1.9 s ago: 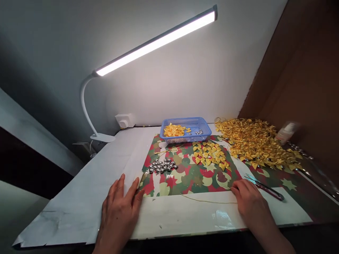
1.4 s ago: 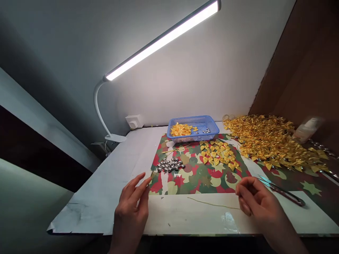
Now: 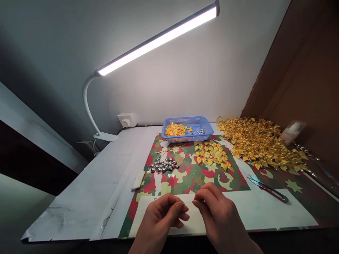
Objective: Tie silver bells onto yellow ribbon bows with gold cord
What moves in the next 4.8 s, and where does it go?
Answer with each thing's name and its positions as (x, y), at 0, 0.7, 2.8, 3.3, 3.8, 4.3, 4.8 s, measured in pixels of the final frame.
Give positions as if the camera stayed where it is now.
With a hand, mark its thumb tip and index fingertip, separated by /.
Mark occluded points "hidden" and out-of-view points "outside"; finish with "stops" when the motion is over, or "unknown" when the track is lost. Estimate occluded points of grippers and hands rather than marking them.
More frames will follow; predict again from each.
gold cord: (189, 202) (195, 210) (210, 208) (220, 208) (220, 208) (220, 208) (213, 206)
yellow ribbon bow: (227, 166) (227, 166) (227, 166) (227, 166) (224, 163) (193, 192) (180, 203)
left hand: (187, 200)/(187, 208) (144, 200)/(140, 220) (158, 220)/(138, 230) unknown
right hand: (201, 198)/(197, 207) (225, 184)/(220, 176) (280, 176)/(274, 181) (257, 165)/(253, 162) (230, 162)/(230, 167) (201, 188)/(204, 198) (184, 193)/(190, 207)

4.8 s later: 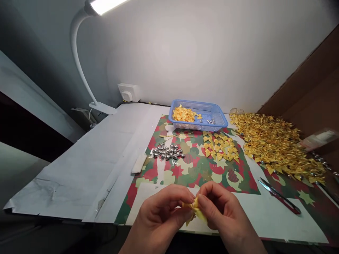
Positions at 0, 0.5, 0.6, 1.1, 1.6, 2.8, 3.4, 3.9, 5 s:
gold cord: (215, 201) (208, 198) (204, 203) (201, 200) (204, 202) hidden hidden hidden (203, 211)
yellow ribbon bow: (195, 210) (217, 204) (219, 204) (214, 207) (214, 208) (216, 213) (215, 212) (214, 212) (207, 207)
left hand: (194, 206)/(196, 203) (215, 202)/(210, 197) (220, 204)/(211, 196) (216, 207)/(207, 197) (213, 204)/(210, 198) (216, 212)/(220, 217) (215, 213)/(219, 216) (214, 213)/(216, 213) (199, 209)/(208, 216)
right hand: (198, 194)/(200, 209) (227, 199)/(218, 199) (229, 208)/(222, 216) (221, 213)/(214, 214) (220, 214)/(214, 218) (214, 211)/(213, 224) (216, 212)/(208, 217) (214, 213)/(211, 224) (217, 218)/(210, 232)

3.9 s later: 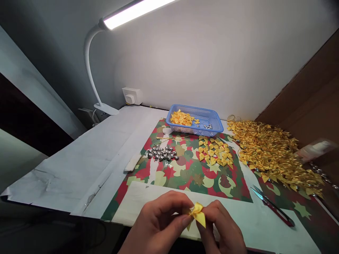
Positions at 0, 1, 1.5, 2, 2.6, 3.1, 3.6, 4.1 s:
gold cord: hidden (192, 218) hidden hidden (197, 203) (194, 200) (194, 200) (193, 206)
yellow ribbon bow: (197, 213) (192, 208) (184, 199) (183, 195) (179, 194) (179, 194) (185, 193) (185, 190)
silver bell: hidden hidden hidden hidden hidden (187, 165) (183, 198) (190, 203)
left hand: (196, 213)/(198, 213) (185, 210)/(192, 218) (176, 197)/(182, 205) (177, 193)/(184, 202) (186, 160)/(184, 156) (188, 164)/(188, 161) (189, 203)/(185, 193) (197, 205)/(192, 198)
right hand: (199, 216)/(195, 227) (199, 219)/(190, 233) unknown

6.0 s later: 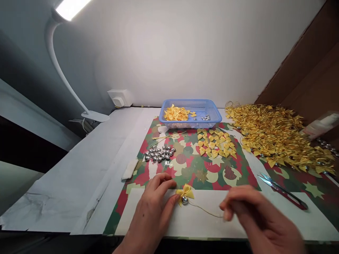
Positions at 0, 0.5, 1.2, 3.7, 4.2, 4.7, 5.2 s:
gold cord: (206, 211) (191, 197) (193, 202) (207, 195) (190, 202) (208, 168) (216, 167)
yellow ribbon bow: (185, 193) (185, 191) (186, 198) (191, 196) (186, 188) (183, 186) (183, 186)
silver bell: (185, 200) (183, 198) hidden hidden (174, 211) (174, 211) (180, 192)
left hand: (175, 191)/(178, 188) (182, 192)/(185, 194) (184, 195)/(186, 202) unknown
right hand: (225, 197)/(217, 201) (206, 201)/(191, 198) (204, 205)/(191, 200) (196, 194)/(194, 193) (208, 157)/(204, 167) (262, 130)/(261, 139) (292, 127)/(297, 134)

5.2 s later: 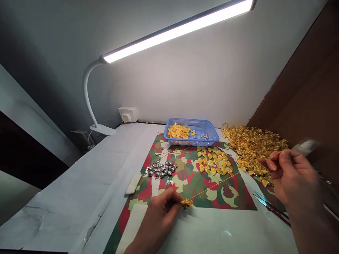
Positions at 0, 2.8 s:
yellow ribbon bow: (186, 202) (196, 230)
silver bell: (185, 207) (192, 233)
left hand: (182, 204)/(186, 207) (198, 233)/(194, 221)
right hand: (276, 150)/(281, 156) (196, 218)/(195, 232)

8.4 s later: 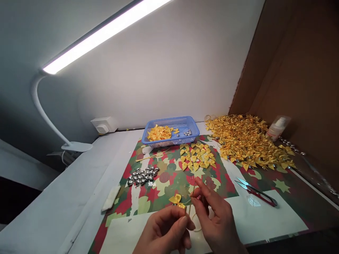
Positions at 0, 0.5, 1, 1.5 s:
gold cord: (191, 208) (179, 221) (182, 218) (177, 226)
left hand: (190, 211)/(191, 220) (185, 216)/(187, 224) (183, 216)/(185, 232) (185, 220)/(182, 244)
right hand: (197, 199)/(194, 178) (191, 215)/(177, 205) (193, 213)/(179, 206) (190, 222)/(172, 217)

